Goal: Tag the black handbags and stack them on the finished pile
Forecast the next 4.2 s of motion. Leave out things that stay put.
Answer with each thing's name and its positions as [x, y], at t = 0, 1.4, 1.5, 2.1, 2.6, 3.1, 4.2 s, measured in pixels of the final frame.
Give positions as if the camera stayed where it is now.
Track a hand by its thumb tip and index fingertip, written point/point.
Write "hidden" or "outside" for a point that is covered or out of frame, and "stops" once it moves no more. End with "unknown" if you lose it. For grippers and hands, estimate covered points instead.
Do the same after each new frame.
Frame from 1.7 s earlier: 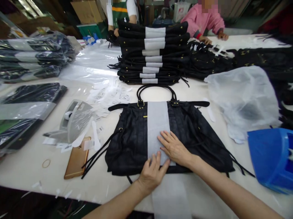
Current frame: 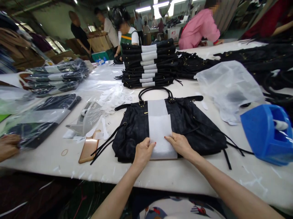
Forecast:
left hand: [154, 143]/[153, 146] [168, 134]/[167, 127] [168, 134]/[167, 127] [168, 135]/[167, 128] [167, 135]/[166, 127] [167, 135]/[164, 130] [169, 135]/[164, 132]
right hand: [166, 137]/[169, 142] [292, 135]/outside outside [257, 159]/[254, 159] [162, 119]/[162, 119] [161, 124]/[158, 123] outside

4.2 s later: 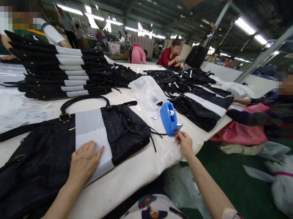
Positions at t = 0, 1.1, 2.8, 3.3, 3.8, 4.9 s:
black handbag: [76, 149] [76, 149] [76, 149] [85, 156] [91, 150] [106, 146]
left hand: [101, 148]/[97, 146] [101, 150]/[95, 145] [89, 185]/[82, 166] [45, 198]/[29, 186] outside/[5, 184] [31, 120]/[30, 121]
right hand: [179, 131]/[179, 133] [82, 132]/[84, 126] [107, 171]/[105, 155] unknown

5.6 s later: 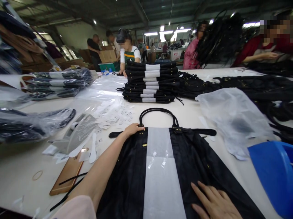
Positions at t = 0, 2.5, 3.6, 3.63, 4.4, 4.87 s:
small white paper strip tag: hidden [149, 120] [161, 121] [160, 120] [155, 112] [156, 111]
right hand: [197, 200]/[191, 185] [150, 124]/[153, 129] [159, 119]/[161, 119] [160, 120]/[161, 118] [156, 113]/[159, 114] [156, 112]/[159, 113]

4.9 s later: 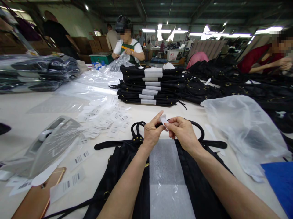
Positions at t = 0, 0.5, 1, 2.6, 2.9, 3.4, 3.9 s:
small white paper strip tag: [164, 121] [166, 124] [166, 127] hidden hidden [165, 125] [154, 124]
left hand: [165, 126]/[162, 111] [167, 127]/[166, 115] [163, 129]/[168, 119] unknown
right hand: [165, 123]/[168, 124] [165, 121]/[168, 121] [163, 114]/[164, 119] [161, 114]/[162, 116] unknown

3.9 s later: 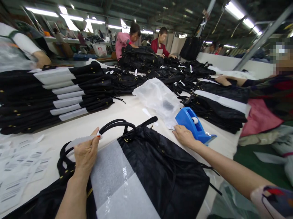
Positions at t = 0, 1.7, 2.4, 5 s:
small white paper strip tag: [81, 141] [86, 141] [90, 125] [90, 125]
right hand: [175, 131]/[176, 130] [81, 146]/[81, 140] [110, 156]/[109, 144] unknown

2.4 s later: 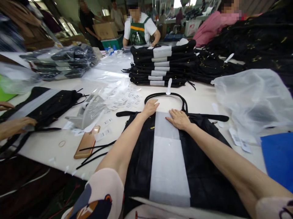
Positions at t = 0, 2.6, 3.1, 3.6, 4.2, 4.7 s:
black handbag: [172, 159] hidden [165, 154] [161, 154] [170, 169] [170, 169]
wide white foam wrapping strip: [168, 155] hidden [165, 157] [157, 156] [167, 163] [167, 163]

